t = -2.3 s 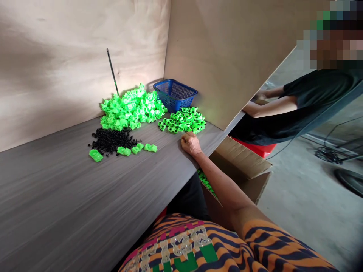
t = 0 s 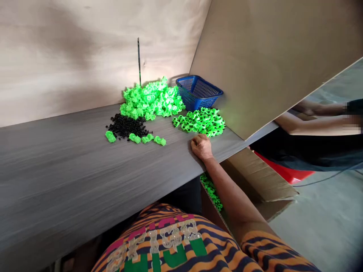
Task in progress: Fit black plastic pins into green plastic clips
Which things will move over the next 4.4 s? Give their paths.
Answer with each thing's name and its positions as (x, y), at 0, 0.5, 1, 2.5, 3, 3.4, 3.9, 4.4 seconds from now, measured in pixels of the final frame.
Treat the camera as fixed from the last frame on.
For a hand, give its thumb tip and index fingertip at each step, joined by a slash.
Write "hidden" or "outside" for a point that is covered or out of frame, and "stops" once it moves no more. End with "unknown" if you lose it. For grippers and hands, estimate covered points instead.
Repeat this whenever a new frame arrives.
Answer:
green plastic clip: (111, 137) (111, 137) (111, 137) (111, 137) (130, 141) (144, 142) (148, 143) (141, 143)
green plastic clip: (135, 138) (135, 138) (135, 138) (135, 138) (135, 138) (135, 138) (152, 149) (149, 149)
green plastic clip: (147, 138) (147, 138) (147, 138) (148, 140) (153, 141) (161, 137) stops
right hand: (193, 141)/(191, 142) (192, 141)/(190, 144) (192, 142)/(191, 143) (149, 149)/(146, 135) (151, 151)/(149, 133) (158, 145)/(155, 131) (161, 136)/(157, 131) (161, 136)/(158, 130)

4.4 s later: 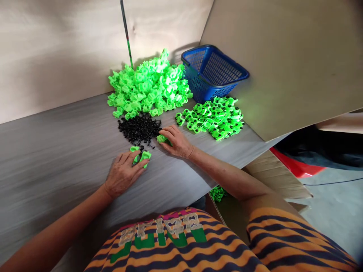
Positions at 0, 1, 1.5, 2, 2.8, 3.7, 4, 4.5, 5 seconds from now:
green plastic clip: (135, 153) (130, 152) (128, 155) (130, 160) (128, 156) stops
green plastic clip: (162, 138) (156, 152) stops
green plastic clip: hidden (169, 154) (175, 150) (169, 146) (172, 145) stops
left hand: (143, 166)/(147, 161) (141, 164)/(145, 163) (125, 167)/(137, 159) (128, 164)/(135, 160) (137, 105)/(133, 103) (146, 106)/(142, 95) (148, 111)/(145, 99) (147, 112)/(147, 99) (148, 113)/(150, 99)
right hand: (160, 143)/(156, 134) (162, 156)/(156, 151) (174, 156)/(172, 148) (171, 147)/(167, 140) (161, 112)/(157, 112) (148, 100)/(149, 103) (150, 102)/(147, 106) (149, 105)/(145, 109) (149, 107)/(145, 109)

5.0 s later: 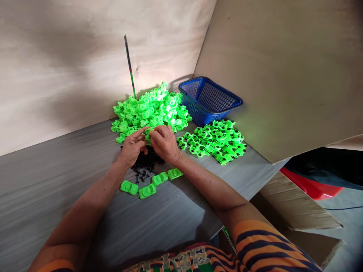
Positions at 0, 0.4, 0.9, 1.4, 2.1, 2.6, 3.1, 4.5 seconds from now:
green plastic clip: (149, 136) (149, 138) (148, 136) (148, 135) (148, 136) (139, 133) (142, 134) (144, 134)
left hand: (150, 142)/(152, 128) (149, 137)/(150, 130) (147, 131)/(148, 127) (149, 133)/(149, 128) (147, 130)/(147, 130) (138, 130)/(136, 128) (141, 134)/(139, 128) (143, 133)/(141, 128)
right hand: (151, 136)/(147, 137) (150, 135)/(146, 138) (154, 133)/(153, 134) (152, 133)/(153, 137) (151, 132)/(151, 135) (166, 136)/(162, 136) (163, 143)/(158, 143) (152, 140)/(148, 141)

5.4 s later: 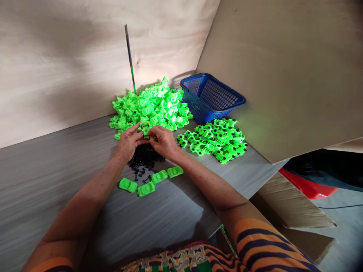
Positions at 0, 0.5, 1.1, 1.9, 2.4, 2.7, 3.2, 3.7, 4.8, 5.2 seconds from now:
green plastic clip: (145, 130) (146, 130) (145, 128) (146, 127) (163, 128) (193, 121) hidden hidden hidden hidden
green plastic clip: hidden hidden hidden hidden hidden hidden hidden (139, 133) (150, 135) (150, 136)
left hand: (145, 132)/(144, 125) (147, 133)/(146, 124) (149, 134)/(144, 120) (149, 132)/(145, 121) (144, 129)/(139, 118) (124, 132)/(127, 131) (130, 138)/(130, 137) (142, 130)/(138, 125) (151, 137)/(151, 128) (153, 134)/(150, 128)
right hand: (152, 136)/(146, 138) (153, 136)/(147, 137) (152, 133)/(150, 135) (151, 132)/(152, 136) (157, 130)/(156, 133) (199, 125)/(196, 127) (173, 144)/(169, 146) (168, 148)/(163, 149) (155, 134)/(153, 137) (155, 134)/(153, 136)

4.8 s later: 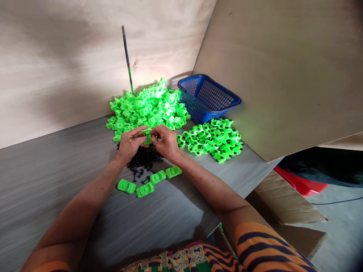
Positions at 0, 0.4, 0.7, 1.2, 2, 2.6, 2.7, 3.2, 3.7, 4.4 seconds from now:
green plastic clip: (148, 136) (148, 137) (147, 135) (148, 133) (138, 130) (146, 133) stops
left hand: (149, 138)/(149, 129) (151, 135)/(148, 129) (150, 134)/(148, 129) (152, 136)/(148, 129) (137, 131)/(134, 122) (145, 134)/(142, 124) (147, 135)/(143, 125) (148, 135)/(145, 126) (150, 138)/(147, 126) (151, 137)/(146, 123)
right hand: (153, 135)/(151, 137) (153, 134)/(151, 137) (151, 134)/(152, 137) (151, 133)/(152, 137) (165, 150)/(162, 153) (150, 140)/(154, 140) (149, 138)/(152, 139) (152, 137)/(152, 139) (152, 136)/(151, 139) (148, 134)/(152, 136)

